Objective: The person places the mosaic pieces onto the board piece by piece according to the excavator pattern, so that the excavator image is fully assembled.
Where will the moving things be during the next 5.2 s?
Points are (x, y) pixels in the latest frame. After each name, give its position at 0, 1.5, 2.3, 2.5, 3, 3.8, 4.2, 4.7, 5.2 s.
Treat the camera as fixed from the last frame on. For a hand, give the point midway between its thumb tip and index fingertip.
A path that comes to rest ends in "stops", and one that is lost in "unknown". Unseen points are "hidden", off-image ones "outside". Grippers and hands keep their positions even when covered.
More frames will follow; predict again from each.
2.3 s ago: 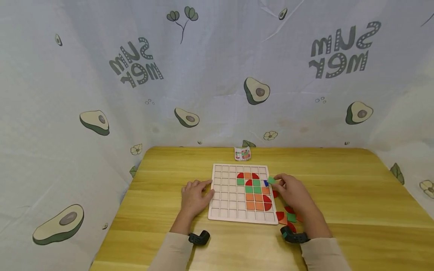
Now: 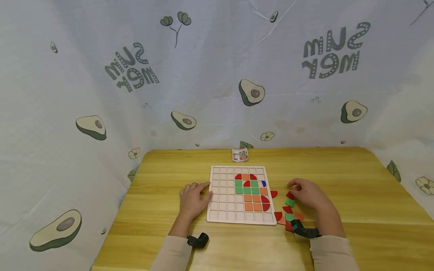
red quarter-circle tile: (274, 194) (278, 192) (279, 191) (278, 191) (275, 189) (240, 197) stops
right hand: (297, 191) (288, 195) (289, 197) (287, 197) (284, 193) (249, 201) (249, 202) (276, 190) (304, 200)

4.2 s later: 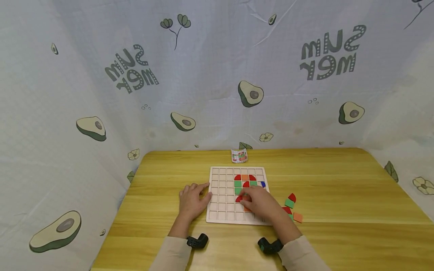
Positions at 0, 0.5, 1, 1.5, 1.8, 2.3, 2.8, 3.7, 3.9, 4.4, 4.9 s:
red quarter-circle tile: (292, 197) (293, 198) (293, 199) (292, 195) (290, 194) (290, 192) (288, 192) (286, 193) (285, 192) (282, 194) (280, 195)
right hand: (248, 202) (275, 190) (303, 200) (300, 198) (299, 196) (299, 195) (297, 194) (293, 197) stops

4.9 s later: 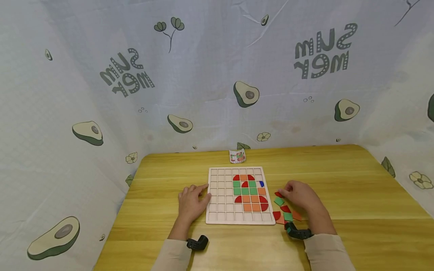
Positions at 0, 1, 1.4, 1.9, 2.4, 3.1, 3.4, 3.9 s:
right hand: (292, 195) (290, 197) (287, 200) (285, 198) (283, 197) (287, 198) (290, 198) (286, 198)

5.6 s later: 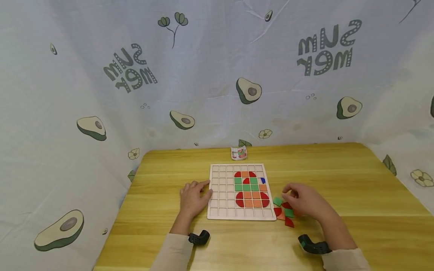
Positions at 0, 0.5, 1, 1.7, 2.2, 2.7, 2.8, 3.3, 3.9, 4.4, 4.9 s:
orange square tile: hidden (298, 211) (264, 192) (230, 181) stops
green square tile: (277, 201) (277, 201) (277, 201) (277, 201) (277, 201) (277, 200) (277, 201) (279, 194) (240, 182) (223, 180) (223, 180)
right hand: (290, 199) (308, 214) (274, 197) (239, 182) (257, 181) (287, 204) (288, 205) (289, 199) (250, 186) (232, 182) (234, 183)

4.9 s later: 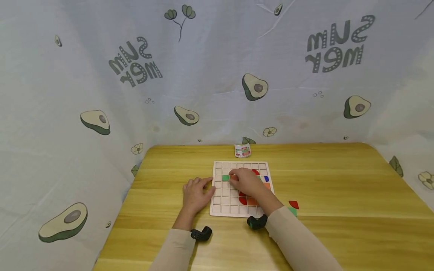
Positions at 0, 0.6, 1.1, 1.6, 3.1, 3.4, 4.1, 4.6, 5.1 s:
red quarter-circle tile: hidden hidden (295, 203) (292, 201) (219, 179) stops
right hand: (237, 180) (284, 191) (304, 205) (302, 203) (228, 181) (226, 179) (238, 177) (277, 196) (302, 220)

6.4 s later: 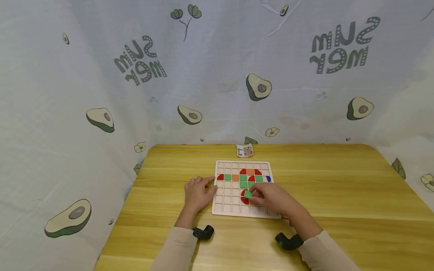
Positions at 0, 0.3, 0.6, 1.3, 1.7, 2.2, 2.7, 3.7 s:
green square tile: (248, 194) (231, 190) (223, 184) stops
orange square tile: (287, 215) (287, 215) (287, 215) (287, 215) (287, 215) (287, 215) (290, 214) (274, 199)
right hand: (259, 199) (241, 193) (232, 187) (229, 186) (241, 187) (285, 200) (297, 218) (284, 205)

